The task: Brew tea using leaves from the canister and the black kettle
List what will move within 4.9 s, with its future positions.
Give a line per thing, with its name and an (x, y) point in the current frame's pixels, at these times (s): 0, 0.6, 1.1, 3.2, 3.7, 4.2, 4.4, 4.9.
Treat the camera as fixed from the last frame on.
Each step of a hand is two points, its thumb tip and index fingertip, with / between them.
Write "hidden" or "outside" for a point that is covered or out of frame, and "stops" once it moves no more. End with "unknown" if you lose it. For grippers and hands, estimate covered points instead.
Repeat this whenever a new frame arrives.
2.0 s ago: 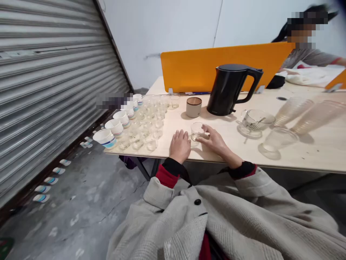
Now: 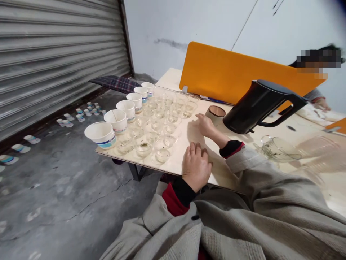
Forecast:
clear plastic cup: (307, 178) (307, 178) (307, 178) (307, 178) (307, 178) (319, 178) (325, 180) (335, 182)
left hand: (211, 163)/(205, 149) (211, 162)/(204, 151) (209, 162)/(204, 149) (205, 158)/(200, 148) stops
right hand: (199, 123)/(195, 115) (197, 123)/(194, 124) (228, 147)/(219, 141) outside (326, 176)/(324, 176) (324, 182)/(314, 183) (330, 182)/(323, 184) (339, 185)/(335, 186)

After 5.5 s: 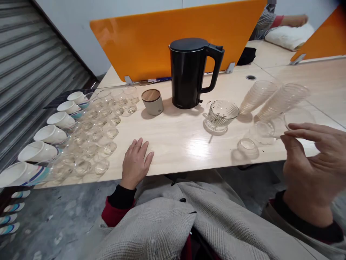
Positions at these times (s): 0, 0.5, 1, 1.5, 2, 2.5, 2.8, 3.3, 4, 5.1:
clear plastic cup: (289, 124) (169, 135) (165, 134) (163, 130) stops
grey ceramic tea canister: (153, 104) (153, 104) (153, 104) (153, 104) (152, 104) (151, 104) (145, 101) (152, 148) (165, 157) (168, 153)
round wooden canister lid: (151, 95) (151, 95) (151, 95) (151, 95) (150, 95) (149, 96) (141, 93) (144, 142) (163, 152) (212, 144)
left hand: (152, 152)/(148, 143) (153, 152)/(150, 143) (153, 153)/(150, 143) (149, 124)/(139, 110) (159, 108)/(143, 93) (158, 104)/(147, 96) (153, 103)/(138, 93) (159, 161)/(140, 134) (176, 165)/(159, 140) (176, 165)/(159, 141)
right hand: (281, 137)/(277, 132) (171, 136)/(169, 141) (167, 137)/(162, 136) (171, 137)/(170, 122) (165, 141)/(170, 115) (163, 137)/(167, 115) (163, 138)/(167, 115) (163, 136)/(168, 111) (153, 168)/(159, 136) (205, 147)/(215, 132)

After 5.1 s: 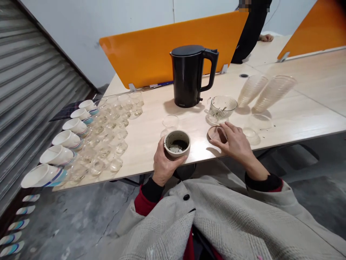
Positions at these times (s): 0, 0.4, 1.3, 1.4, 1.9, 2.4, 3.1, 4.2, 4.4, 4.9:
long gold spoon: (221, 112) (222, 112) (195, 136) (190, 140) (184, 144) (186, 141) (181, 139) (193, 132) (194, 131) (184, 120)
right hand: (210, 139)/(218, 124) (219, 111)/(222, 105) unknown

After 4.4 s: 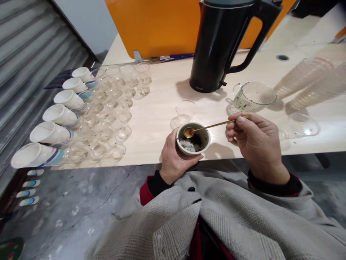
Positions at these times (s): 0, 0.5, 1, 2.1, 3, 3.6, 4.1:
round wooden canister lid: (234, 137) (234, 137) (234, 137) (244, 132) (189, 141) (209, 138) (208, 138)
long gold spoon: (215, 125) (206, 110) (223, 98) (250, 105) stops
right hand: (234, 118)/(230, 119) (225, 111)/(219, 110) (255, 97)/(247, 97) (242, 129)/(251, 116) (178, 151)/(176, 123) (197, 142)/(197, 118) (197, 142)/(196, 119)

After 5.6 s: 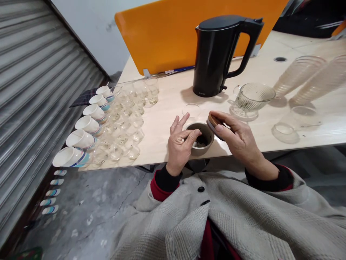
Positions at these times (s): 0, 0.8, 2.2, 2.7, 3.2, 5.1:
grey ceramic tea canister: (200, 139) (191, 143) (193, 87) (185, 96) stops
round wooden canister lid: (218, 126) (196, 136) (193, 78) (184, 86) stops
black electric kettle: (214, 57) (214, 57) (214, 57) (214, 57) (214, 57) (219, 69)
left hand: (198, 132)/(201, 134) (206, 153)/(183, 122) (192, 148)/(187, 130) (192, 147)/(189, 131) (191, 131)/(182, 118) (188, 135)/(183, 124)
right hand: (213, 126)/(208, 114) (186, 145)/(183, 124) (186, 87)/(187, 72) (177, 95)/(176, 82) (194, 102)/(188, 107) (238, 45)/(241, 64)

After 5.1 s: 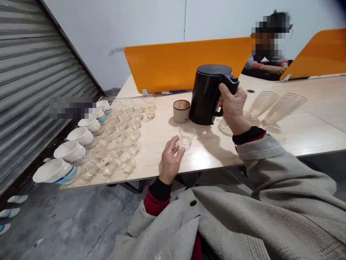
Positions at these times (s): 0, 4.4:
left hand: (184, 147)/(180, 137) (226, 157)/(223, 149)

